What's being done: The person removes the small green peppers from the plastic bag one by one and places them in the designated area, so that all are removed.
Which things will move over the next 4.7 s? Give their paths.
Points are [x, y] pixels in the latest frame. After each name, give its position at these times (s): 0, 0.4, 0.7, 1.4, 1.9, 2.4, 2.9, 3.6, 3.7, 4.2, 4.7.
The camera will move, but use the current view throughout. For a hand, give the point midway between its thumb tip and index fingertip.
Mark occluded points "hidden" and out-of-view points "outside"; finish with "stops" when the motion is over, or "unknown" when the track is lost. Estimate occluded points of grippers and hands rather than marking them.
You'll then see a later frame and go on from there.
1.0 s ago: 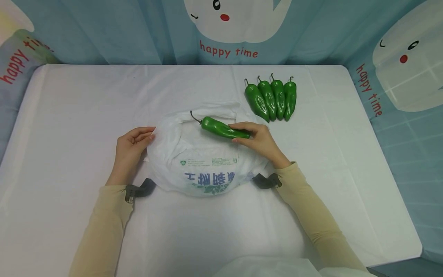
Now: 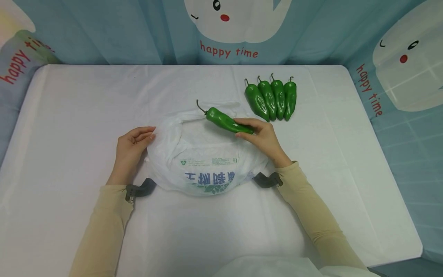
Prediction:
green pepper: [228, 122] [232, 117] [234, 114] [239, 110] [249, 103] [259, 99] [266, 96] [276, 93] [277, 92] [291, 89] [298, 88]
right hand: [232, 128] [236, 124] [239, 121] [243, 119] [252, 111] [262, 106] [269, 103] [278, 101] [280, 100] [291, 97] [297, 97]

